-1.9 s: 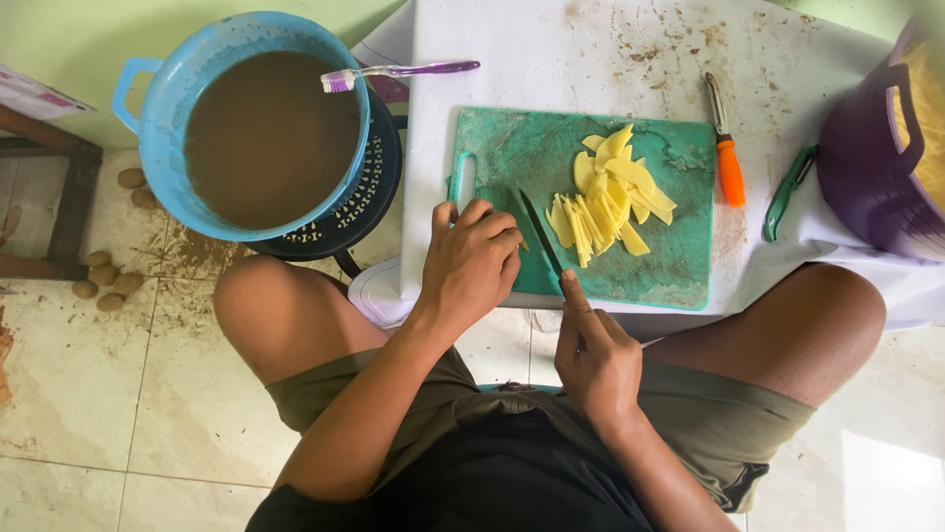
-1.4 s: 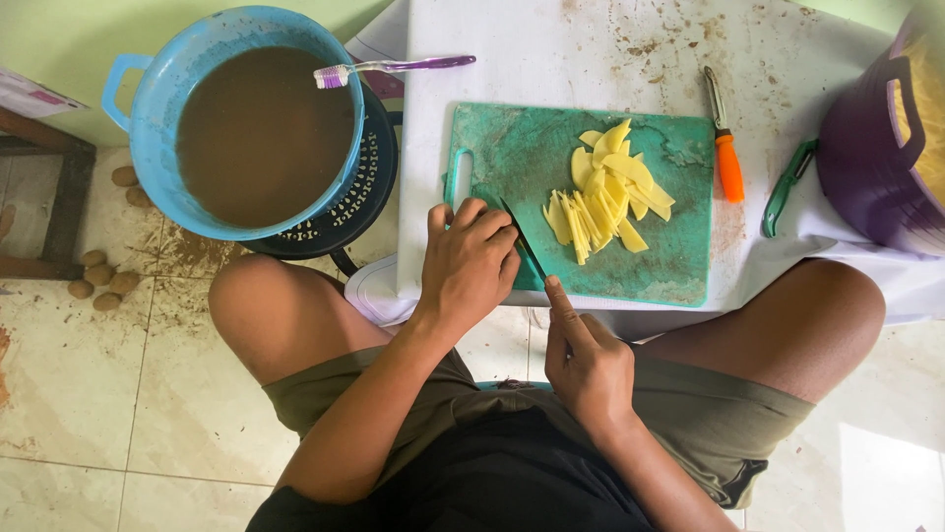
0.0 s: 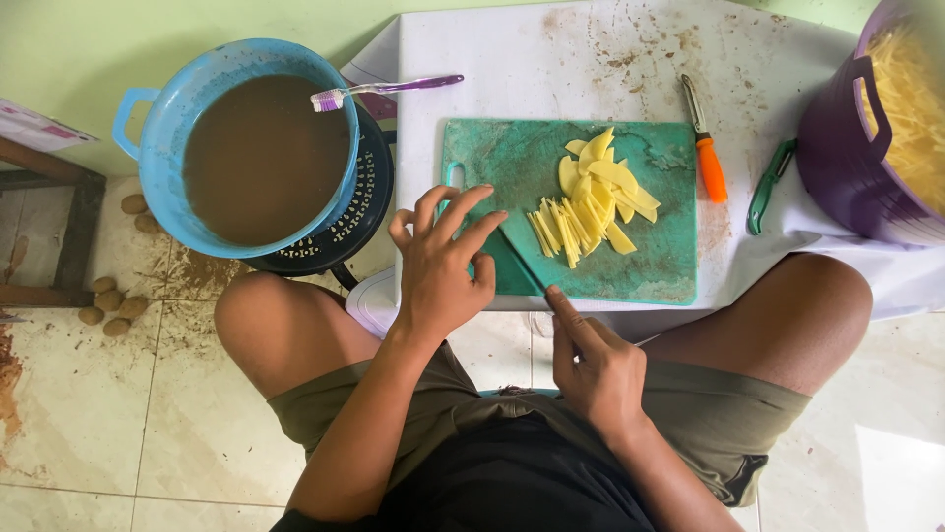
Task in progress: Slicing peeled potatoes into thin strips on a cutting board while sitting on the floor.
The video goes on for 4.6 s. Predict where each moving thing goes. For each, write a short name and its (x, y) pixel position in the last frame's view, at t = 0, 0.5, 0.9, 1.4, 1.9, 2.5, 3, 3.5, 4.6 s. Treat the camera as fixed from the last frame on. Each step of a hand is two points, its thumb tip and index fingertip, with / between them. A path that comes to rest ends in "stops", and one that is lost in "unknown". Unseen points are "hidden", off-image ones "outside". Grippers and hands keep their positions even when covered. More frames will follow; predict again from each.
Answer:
black-handled kitchen knife: (537, 282) (655, 250) (677, 252) (611, 259) (552, 276) (536, 281) (535, 281) (552, 266) (532, 272)
yellow potato slice: hidden hidden hidden (563, 187) (510, 245) stops
left hand: (471, 251)/(507, 217) (539, 209)/(550, 193) (595, 178)/(617, 179) (558, 189)/(563, 188) (500, 259)/(506, 253) (498, 256)/(503, 247) (499, 257)/(505, 244) (503, 248)/(506, 250) (497, 249)/(502, 252)
right hand: (564, 317)/(548, 286) (660, 296)/(675, 260) (680, 296)/(696, 263) (631, 304)/(634, 271) (574, 316)/(567, 284) (561, 323)/(552, 285) (562, 329)/(549, 287) (572, 310)/(556, 274) (558, 315)/(541, 280)

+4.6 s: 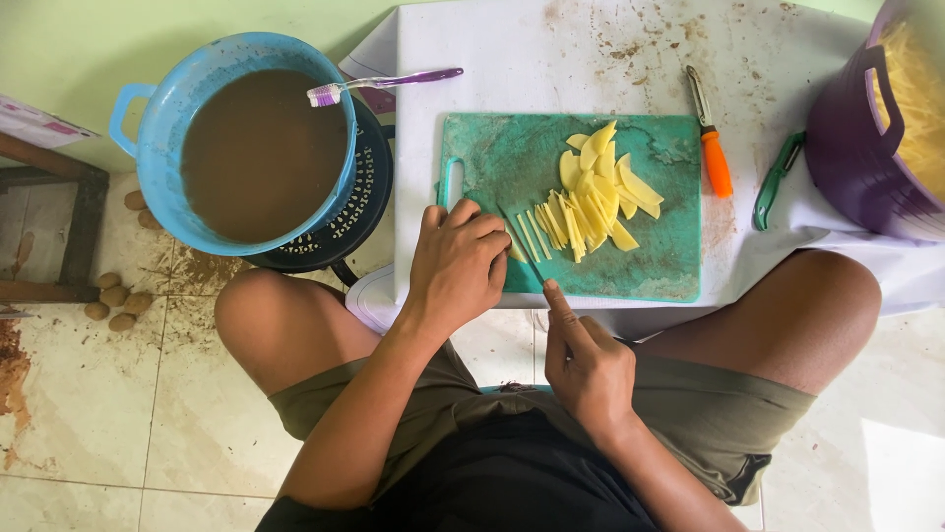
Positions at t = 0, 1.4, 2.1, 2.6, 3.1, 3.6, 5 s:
black-handled kitchen knife: (534, 270) (539, 268) (525, 270) (529, 277) (532, 278) (571, 264) (577, 267)
yellow potato slice: (642, 191) (642, 191) (642, 191) (642, 191) (642, 191) (642, 191) (584, 140)
left hand: (499, 247)/(504, 250) (504, 245)/(508, 246) (501, 248)/(503, 249) (497, 248)/(500, 249) (498, 247)/(501, 248) (550, 263)/(548, 236) (588, 149)/(593, 151)
right hand: (560, 315)/(544, 279) (560, 310)/(544, 274) (550, 312)/(534, 279) (554, 317)/(537, 283) (561, 316)/(544, 284) (591, 302)/(572, 283) (591, 318)/(597, 279)

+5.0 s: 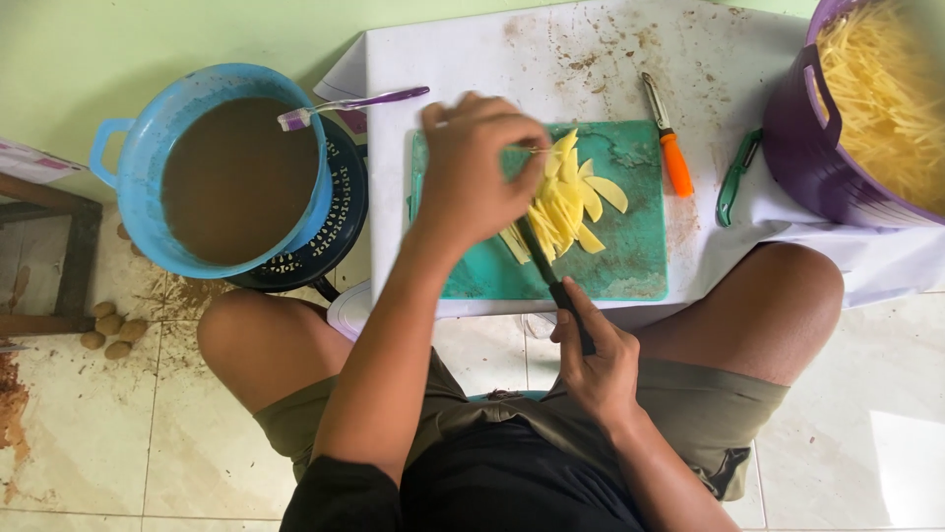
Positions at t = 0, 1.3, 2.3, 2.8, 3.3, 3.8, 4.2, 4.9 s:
black-handled kitchen knife: (546, 272) (521, 292) (522, 283) (513, 287) (528, 272) (512, 281) stops
yellow potato slice: (539, 149) (478, 248) (493, 249) stops
left hand: (545, 158)/(548, 160) (481, 256)/(483, 250) (481, 255)/(487, 248) (479, 256)/(490, 249) (480, 253)/(490, 254) (479, 256)/(490, 252) (480, 254)/(492, 249) (480, 255)/(484, 258)
right hand: (563, 321)/(566, 283) (543, 324)/(535, 295) (542, 327)/(538, 287) (535, 324)/(519, 287) (547, 315)/(535, 278) (534, 322)/(520, 284) stops

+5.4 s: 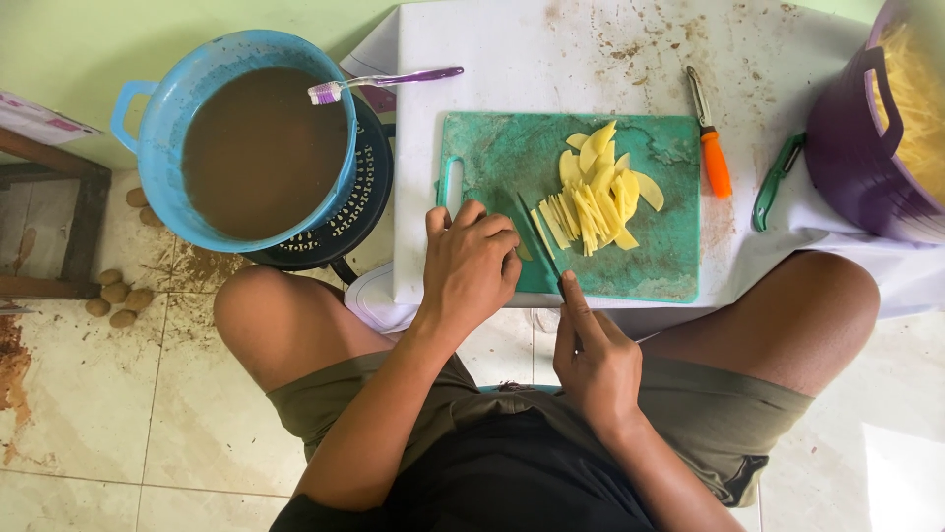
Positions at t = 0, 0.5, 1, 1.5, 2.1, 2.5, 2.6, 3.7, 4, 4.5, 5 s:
black-handled kitchen knife: (554, 266) (539, 273) (546, 268) (538, 258) (535, 272) (553, 286) (562, 283) (666, 270) (661, 270) (566, 281) (552, 283)
yellow potato slice: hidden hidden hidden hidden hidden hidden hidden (613, 140) (609, 129) (485, 207) (514, 256)
left hand: (506, 246)/(514, 248) (507, 246)/(511, 250) (508, 245)/(514, 245) (506, 244)/(514, 246) (502, 248)/(510, 243) (504, 251)/(508, 242) (504, 251)/(510, 243) (609, 151)/(599, 138) (596, 143)/(587, 139) (480, 215)/(481, 208) (506, 263)/(512, 253)
right hand: (569, 309)/(560, 270) (558, 314)/(547, 277) (564, 310)/(555, 272) (559, 304)/(549, 266) (557, 314)/(543, 277) (579, 333)/(573, 295) (589, 333)/(585, 293) (666, 313)/(681, 282) (666, 310)/(676, 280) (583, 326)/(581, 290) (571, 333)/(569, 291)

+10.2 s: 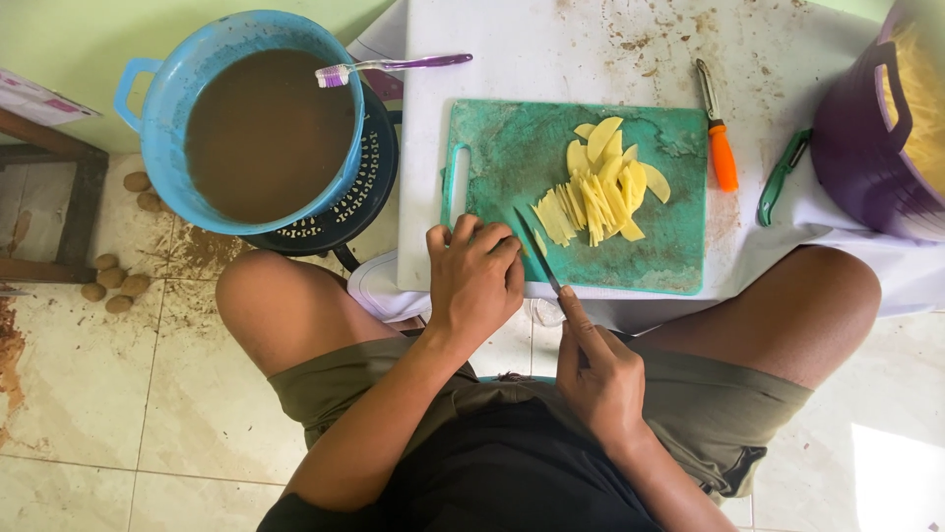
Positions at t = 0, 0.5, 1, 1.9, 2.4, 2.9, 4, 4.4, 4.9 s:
black-handled kitchen knife: (551, 276) (547, 279) (544, 279) (578, 266) (577, 266) (592, 268) (591, 275) (590, 273) (583, 277)
left hand: (511, 251)/(517, 249) (512, 254)/(513, 252) (514, 253)/(515, 249) (534, 240)/(536, 234) (577, 260)/(568, 235) (572, 230)/(566, 203) (598, 169)/(602, 148) (568, 153)/(611, 136) (567, 152)/(610, 139)
right hand: (574, 328)/(565, 287) (572, 330)/(561, 290) (570, 331)/(559, 289) (600, 304)/(575, 279) (594, 303)/(576, 282) (597, 305)/(599, 274) (601, 312)/(596, 286) (599, 320)/(601, 291) (594, 327)/(597, 295)

